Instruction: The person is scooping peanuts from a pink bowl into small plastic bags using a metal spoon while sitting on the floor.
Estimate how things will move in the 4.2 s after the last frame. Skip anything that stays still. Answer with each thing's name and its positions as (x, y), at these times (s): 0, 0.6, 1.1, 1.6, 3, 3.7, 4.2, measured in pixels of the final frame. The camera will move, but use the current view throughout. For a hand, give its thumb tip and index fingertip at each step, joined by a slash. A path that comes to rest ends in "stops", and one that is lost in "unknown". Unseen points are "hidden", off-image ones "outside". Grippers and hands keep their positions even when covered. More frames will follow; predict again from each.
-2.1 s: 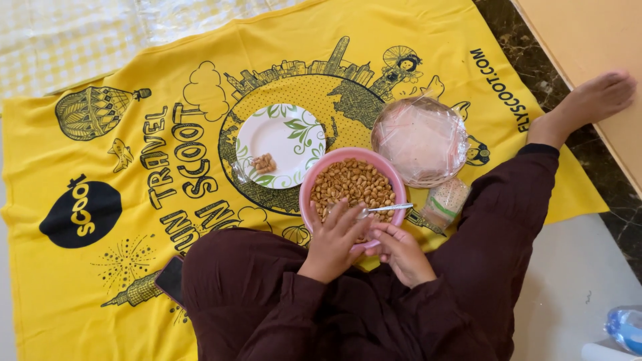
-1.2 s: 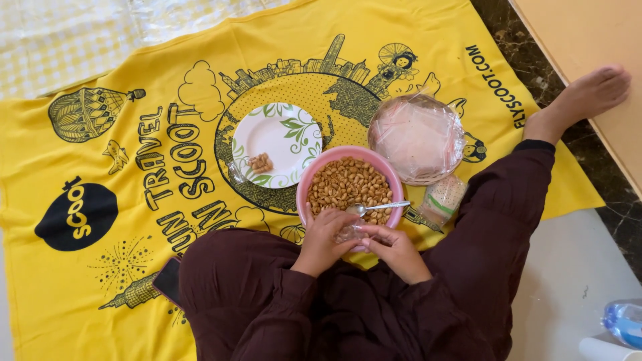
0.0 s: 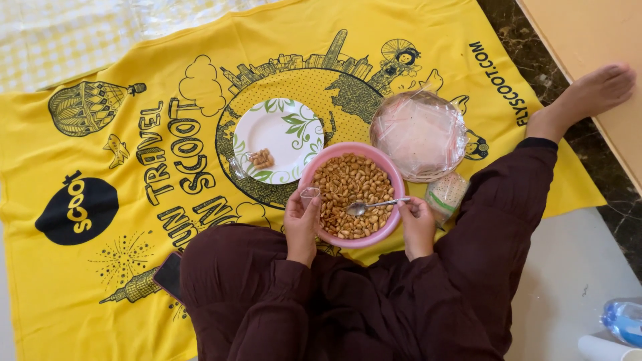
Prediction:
metal spoon: (379, 205) (380, 214) (363, 224) (377, 214) (358, 207) stops
right hand: (397, 203)/(403, 199) (403, 199)/(394, 204) (372, 217)/(369, 219) (406, 202)/(395, 207) (375, 215)/(369, 209) (379, 215)/(372, 212) (383, 216)/(376, 212)

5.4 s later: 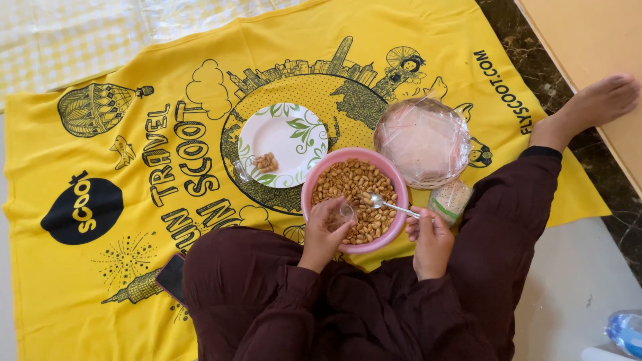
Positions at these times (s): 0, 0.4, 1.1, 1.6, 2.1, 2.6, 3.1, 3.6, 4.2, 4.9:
metal spoon: (394, 207) (388, 218) (362, 222) (381, 207) (362, 216) (360, 216) (362, 215) (361, 214) (384, 212) (371, 204)
small clear plastic bag: (343, 214) (348, 215) (346, 216) (314, 201) (314, 201) (314, 200) (314, 201) (313, 201) (344, 211) (338, 207)
left hand: (358, 225)/(343, 197) (360, 227)/(346, 200) (360, 228)/(346, 202) (313, 198)/(310, 183) (315, 198)/(309, 187) (316, 199)/(308, 187) (317, 199)/(308, 186) (318, 200)/(308, 187) (358, 224)/(340, 194) (356, 217)/(337, 191)
right hand: (426, 211)/(416, 206) (420, 219)/(409, 217) (378, 235)/(372, 229) (407, 211)/(399, 207) (379, 220)/(372, 217) (379, 219)/(371, 217) (379, 219)/(372, 216) (385, 218)/(376, 212) (414, 218)/(405, 214) (400, 219)/(392, 214)

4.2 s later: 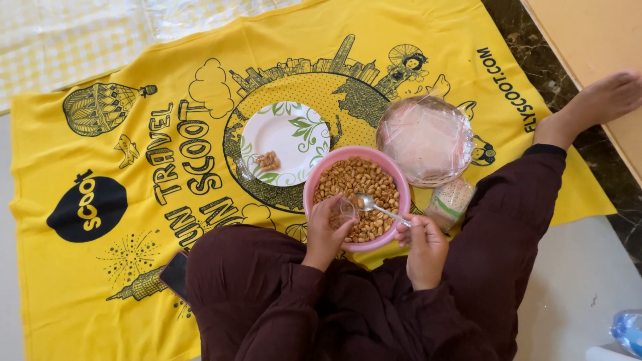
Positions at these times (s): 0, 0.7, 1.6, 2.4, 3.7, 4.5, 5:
metal spoon: (385, 212) (373, 203) (373, 212) (377, 213) (396, 207) (382, 215) (368, 213)
small clear plastic bag: (345, 211) (340, 206) (319, 199) (320, 200) (335, 203) (350, 210) (348, 212)
left hand: (359, 223)/(342, 194) (358, 217)/(338, 190) (316, 195)/(314, 184) (319, 195)/(315, 183) (339, 206)/(332, 186) (363, 225)/(350, 194) (362, 223)/(347, 193)
right hand: (416, 218)/(406, 214) (401, 219)/(393, 214) (395, 209)/(387, 208) (401, 209)/(392, 209) (432, 209)/(421, 205) (407, 215)/(398, 215) (390, 222)/(382, 218)

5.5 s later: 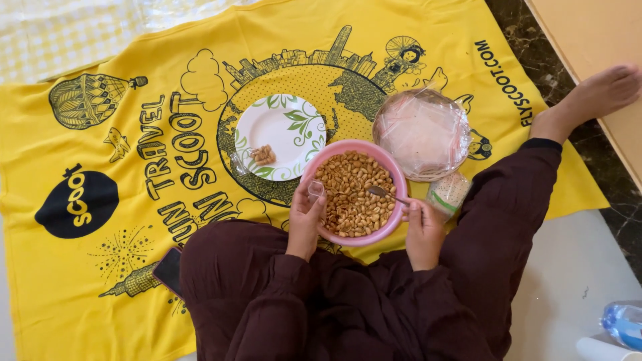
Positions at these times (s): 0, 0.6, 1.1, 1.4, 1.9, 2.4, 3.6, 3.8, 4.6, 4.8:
metal spoon: (389, 196) (379, 201) (374, 197) (378, 202) (381, 200) (388, 202) (363, 213) (377, 206) (383, 204) (383, 205)
small clear plastic bag: (316, 193) (317, 193) (318, 193) (317, 193) (319, 194) (335, 203) (346, 209) (348, 204) (356, 203) (356, 204)
left hand: (325, 196)/(312, 176) (325, 197)/(312, 179) (326, 196)/(313, 179) (326, 197)/(313, 179) (327, 198)/(314, 180) (355, 215)/(335, 185) (362, 226)/(345, 190) (341, 213)/(326, 185) (342, 210)/(341, 202) (339, 205)/(341, 199)
right hand: (415, 202)/(405, 199) (391, 208)/(385, 204) (383, 209)/(379, 202) (395, 210)/(387, 204) (405, 203)/(395, 200) (417, 203)/(404, 201) (389, 216)/(378, 214) (413, 210)/(398, 204) (416, 210)/(403, 203) (417, 210)/(403, 203)

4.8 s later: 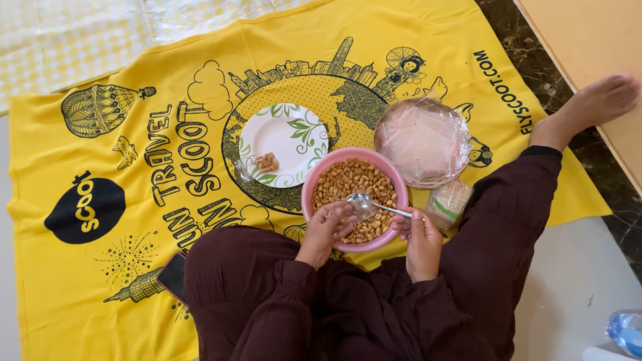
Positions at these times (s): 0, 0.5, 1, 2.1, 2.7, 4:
metal spoon: (384, 208) (372, 211) (386, 203) (395, 205) (387, 206) (397, 207)
small clear plastic bag: (357, 207) (351, 210) (344, 208) (338, 198) (339, 199) (355, 203)
left hand: (340, 208)/(343, 202) (332, 203)/(331, 204) (329, 200)/(330, 197) (338, 206)/(329, 189) (337, 204)/(331, 192) (339, 206)/(338, 192)
right hand: (418, 212)/(404, 206) (401, 215)/(388, 214) (424, 210)/(407, 206) (415, 204)/(407, 207) (412, 203)/(402, 206) (426, 204)/(413, 203)

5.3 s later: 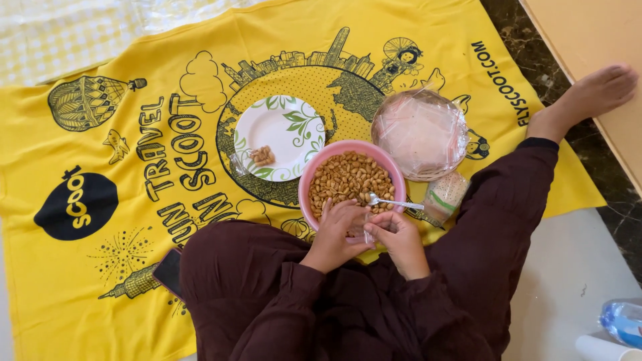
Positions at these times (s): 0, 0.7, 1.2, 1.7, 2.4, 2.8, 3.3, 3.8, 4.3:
metal spoon: (395, 203) (395, 203) (395, 203) (395, 203) (396, 202) (391, 210) (379, 212) (384, 207) (401, 203)
small clear plastic bag: (361, 229) (358, 224) (361, 226) (330, 200) (348, 210) (348, 211) (347, 211) (347, 211) (337, 201)
left hand: (374, 248)/(369, 210) (362, 230)/(360, 209) (362, 233)/(364, 212) (339, 209)/(326, 181) (355, 223)/(350, 195) (356, 225)/(349, 193) (361, 228)/(351, 195) (362, 225)/(347, 190) (347, 209)/(336, 186)
right hand: (363, 228)/(369, 222) (358, 232)/(359, 223) (361, 232)/(360, 228) (407, 201)/(424, 200) (427, 199)/(415, 199) (422, 205)/(412, 204) (404, 208)/(399, 207) (414, 213)/(410, 211) (424, 199)/(420, 198)

